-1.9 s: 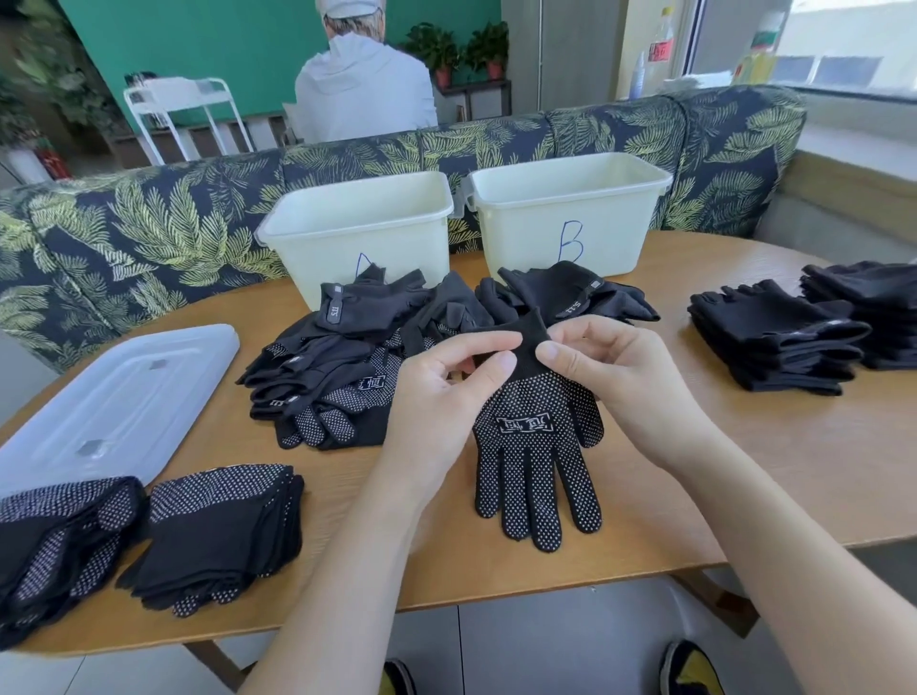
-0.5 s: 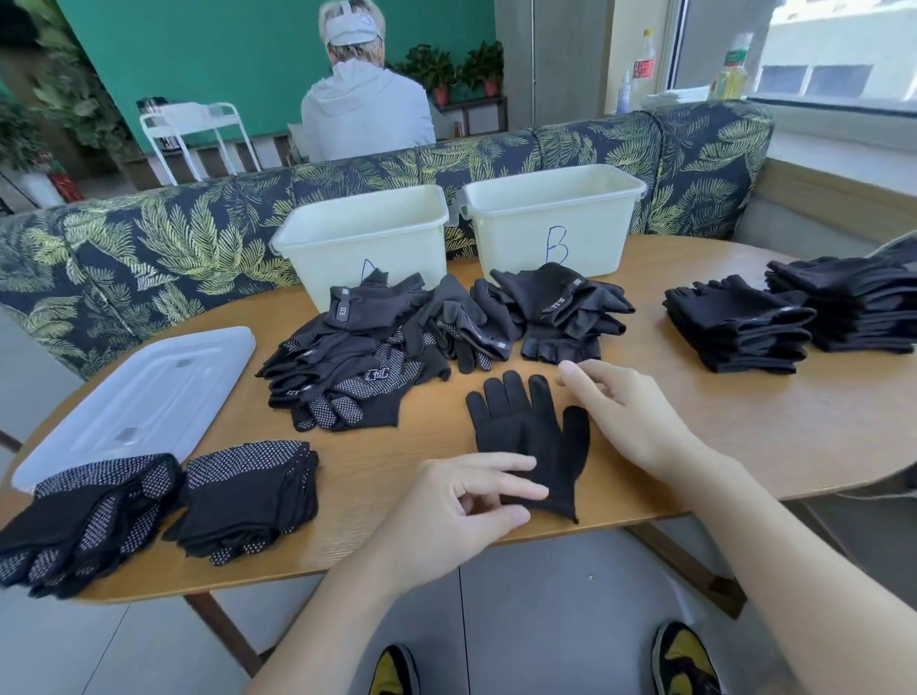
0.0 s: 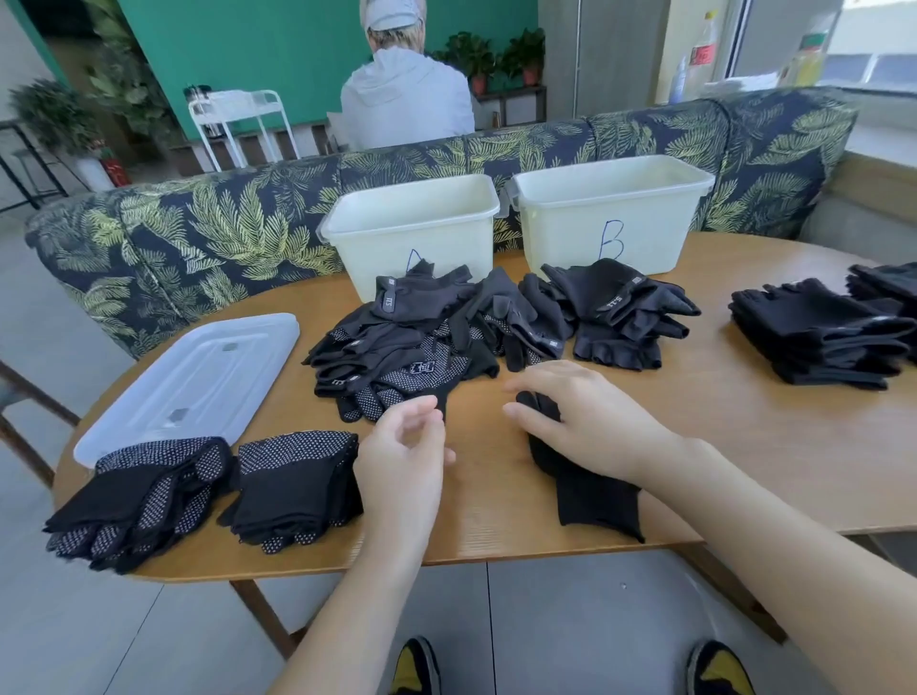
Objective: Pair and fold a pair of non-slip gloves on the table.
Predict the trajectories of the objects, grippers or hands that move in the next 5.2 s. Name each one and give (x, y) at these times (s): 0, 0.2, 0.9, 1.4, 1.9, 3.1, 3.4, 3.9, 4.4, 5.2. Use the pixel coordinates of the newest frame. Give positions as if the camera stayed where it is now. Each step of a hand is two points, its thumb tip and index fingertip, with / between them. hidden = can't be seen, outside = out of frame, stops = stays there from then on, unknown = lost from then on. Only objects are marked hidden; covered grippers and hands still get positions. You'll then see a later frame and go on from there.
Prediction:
black dotted non-slip glove: (415, 377) (415, 377) (400, 363) (477, 349) (527, 404) (594, 431) (587, 437) (591, 439) (588, 440) (584, 445)
left hand: (436, 415)/(439, 395) (414, 423)/(411, 397) (415, 428)/(406, 399) (439, 363)/(439, 343) (515, 402)/(506, 378) (593, 466)/(582, 383) (592, 483)/(589, 402) (574, 473)/(580, 411) (583, 488)/(581, 420) (567, 495)/(550, 401)
right hand: (508, 406)/(503, 387) (449, 404)/(450, 395) (437, 353)/(435, 359) (527, 331)/(519, 334) (591, 372)/(568, 392) (639, 383)/(625, 382) (620, 420)/(619, 400) (630, 417)/(626, 378) (621, 424)/(621, 389) (637, 408)/(635, 380)

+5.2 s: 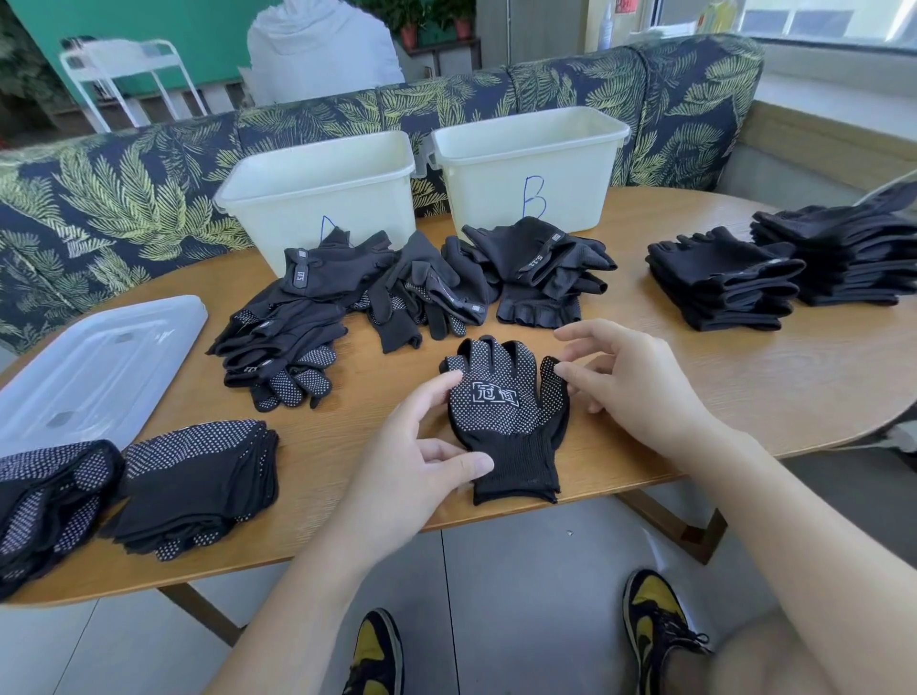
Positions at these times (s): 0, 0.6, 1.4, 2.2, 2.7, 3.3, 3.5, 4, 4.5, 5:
black dotted non-slip glove: (506, 408) (501, 410) (509, 424) (502, 428) (501, 425) (502, 425) (502, 423) (507, 422) (507, 424) (514, 426)
left hand: (488, 461)/(467, 367) (495, 463)/(469, 381) (470, 413)/(467, 382) (443, 383)/(449, 373) (480, 360)/(481, 344) (469, 367)/(462, 356) (472, 356)/(471, 341) (501, 339)/(494, 328) (503, 348)/(491, 334) (486, 363)/(492, 343)
right hand: (559, 366)/(556, 339) (533, 469)/(531, 445) (560, 506)/(556, 495) (507, 464)/(505, 422) (507, 462)/(503, 421) (507, 461)/(504, 421) (507, 461)/(504, 423) (506, 461)/(504, 421) (506, 460)/(504, 420) (524, 397)/(515, 376)

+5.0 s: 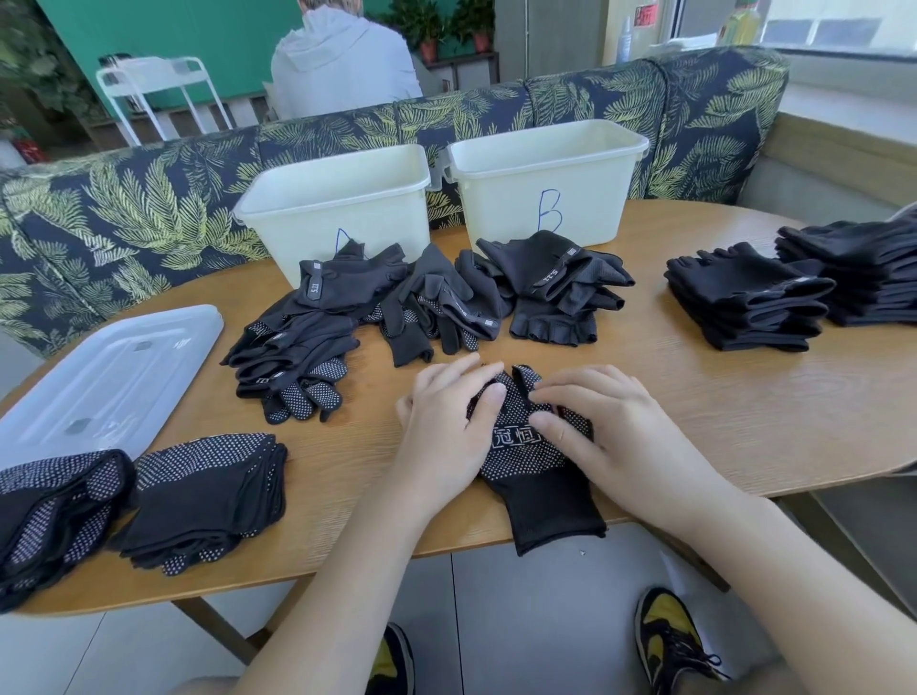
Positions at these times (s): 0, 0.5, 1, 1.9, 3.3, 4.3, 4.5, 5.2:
black dotted non-slip glove: (526, 447) (529, 448) (530, 446) (521, 448) (517, 434) (486, 440) (494, 440) (547, 431)
left hand: (498, 380)/(504, 359) (503, 397)/(506, 372) (503, 402)/(506, 366) (550, 569)/(536, 497) (488, 418)/(479, 376) (479, 417)/(500, 411) (482, 417)/(499, 413) (510, 437)/(522, 434)
right hand: (537, 418)/(527, 395) (529, 404)/(516, 378) (524, 390)/(520, 359) (572, 529)/(571, 520) (528, 405)/(529, 410) (495, 463)/(497, 454) (501, 462)/(503, 461) (568, 412)/(586, 400)

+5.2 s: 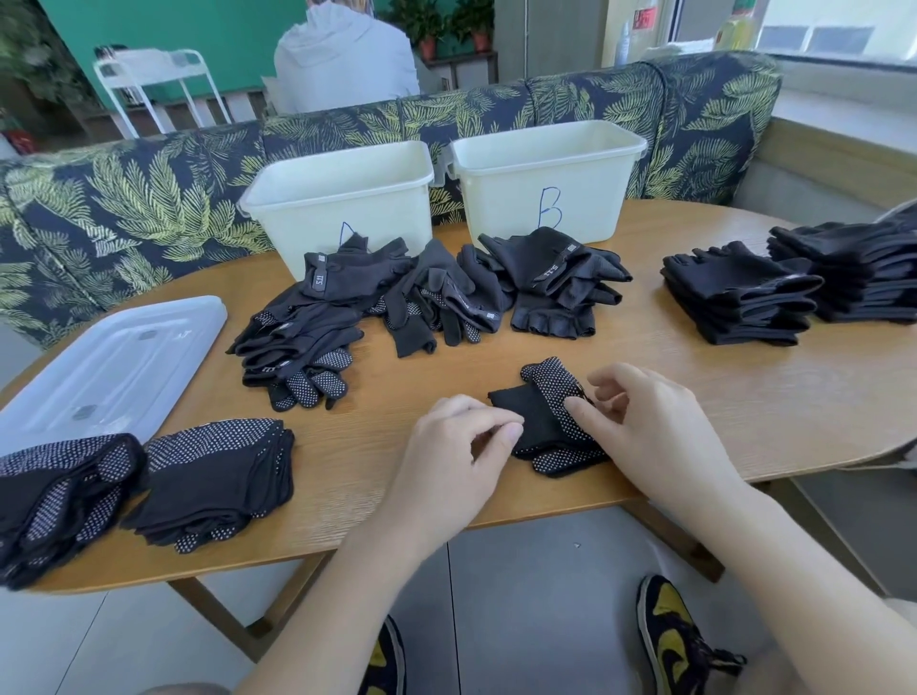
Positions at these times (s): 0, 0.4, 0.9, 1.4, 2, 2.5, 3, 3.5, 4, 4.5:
black dotted non-slip glove: (547, 418) (547, 418) (512, 431) (415, 437) (182, 460) (172, 451) (198, 469) (175, 477) (193, 471) (193, 471)
left hand: (513, 423)/(524, 421) (519, 405)/(538, 388) (500, 421)/(508, 403) (403, 439)/(411, 399) (172, 466)/(149, 408) (143, 438)/(143, 401) (168, 451)/(180, 422) (114, 466)/(111, 438) (169, 484)/(190, 441) (208, 524)/(166, 464)
right hand: (568, 400)/(585, 390) (556, 409)/(567, 398) (529, 408)/(524, 387) (446, 416)/(441, 393) (223, 403)/(226, 384) (199, 409)/(202, 404) (214, 423)/(248, 430) (179, 473)/(200, 413) (217, 474)/(234, 417) (258, 474)/(271, 455)

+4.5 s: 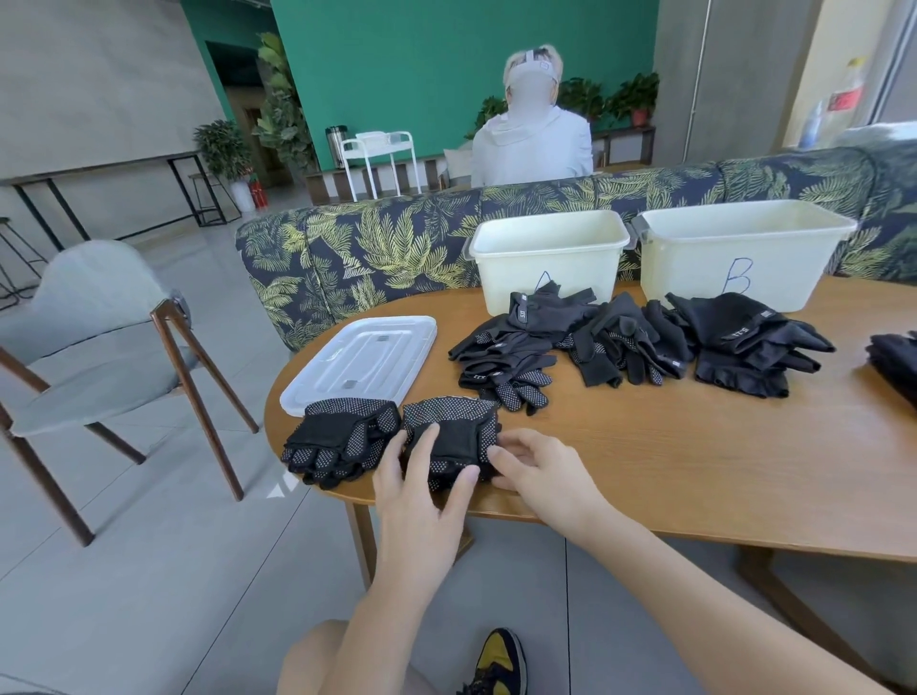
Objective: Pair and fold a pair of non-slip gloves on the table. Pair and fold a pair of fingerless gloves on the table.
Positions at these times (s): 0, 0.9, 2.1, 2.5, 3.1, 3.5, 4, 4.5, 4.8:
black fingerless glove with logo: (731, 321) (731, 321) (746, 355) (736, 423) (743, 423) (741, 410) (716, 401) (708, 415) (702, 430)
left hand: (472, 470)/(437, 425) (659, 450)/(633, 402) (678, 392)/(671, 377) (685, 404)/(680, 385) (721, 431)/(732, 409) (722, 399)/(715, 364) (678, 397)/(659, 360) (651, 415)/(647, 370) (638, 434)/(629, 381)
right hand: (495, 447)/(496, 438) (730, 400)/(722, 398) (758, 402)/(748, 379) (810, 419)/(791, 410) (757, 421)/(767, 428) (724, 421)/(725, 397) (729, 421)/(722, 393) (709, 410)/(735, 380) (677, 437)/(692, 407)

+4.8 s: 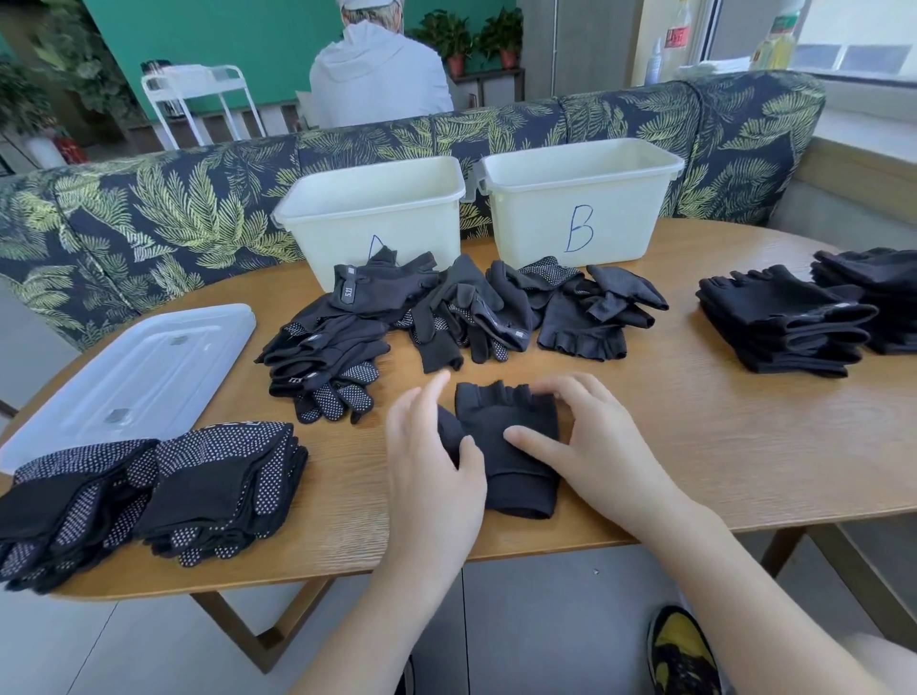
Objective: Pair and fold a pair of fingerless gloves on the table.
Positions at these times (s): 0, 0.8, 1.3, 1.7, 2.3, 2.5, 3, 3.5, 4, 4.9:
black fingerless glove with logo: (504, 447) (538, 452) (538, 452) (538, 452) (538, 452) (538, 452) (538, 452) (538, 452) hidden hidden
black fingerless glove: (625, 289) (625, 289) (625, 289) (589, 310) (602, 374) (610, 386) (598, 402) (540, 412) (549, 468) (533, 466)
left hand: (467, 434)/(450, 372) (504, 426)/(497, 407) (504, 408)/(491, 386) (513, 388)/(505, 367) (544, 370)/(534, 327) (560, 377)/(546, 328) (539, 370)/(546, 345) (494, 381)/(499, 370) (526, 445)/(478, 385) (504, 487)/(493, 451)
right hand: (509, 431)/(528, 388) (580, 357)/(600, 334) (574, 340)/(595, 304) (611, 332)/(624, 293) (701, 301)/(657, 347) (727, 301)/(674, 362) (717, 287)/(629, 306) (596, 338)/(541, 325) (572, 403)/(555, 400) (556, 432)/(570, 382)

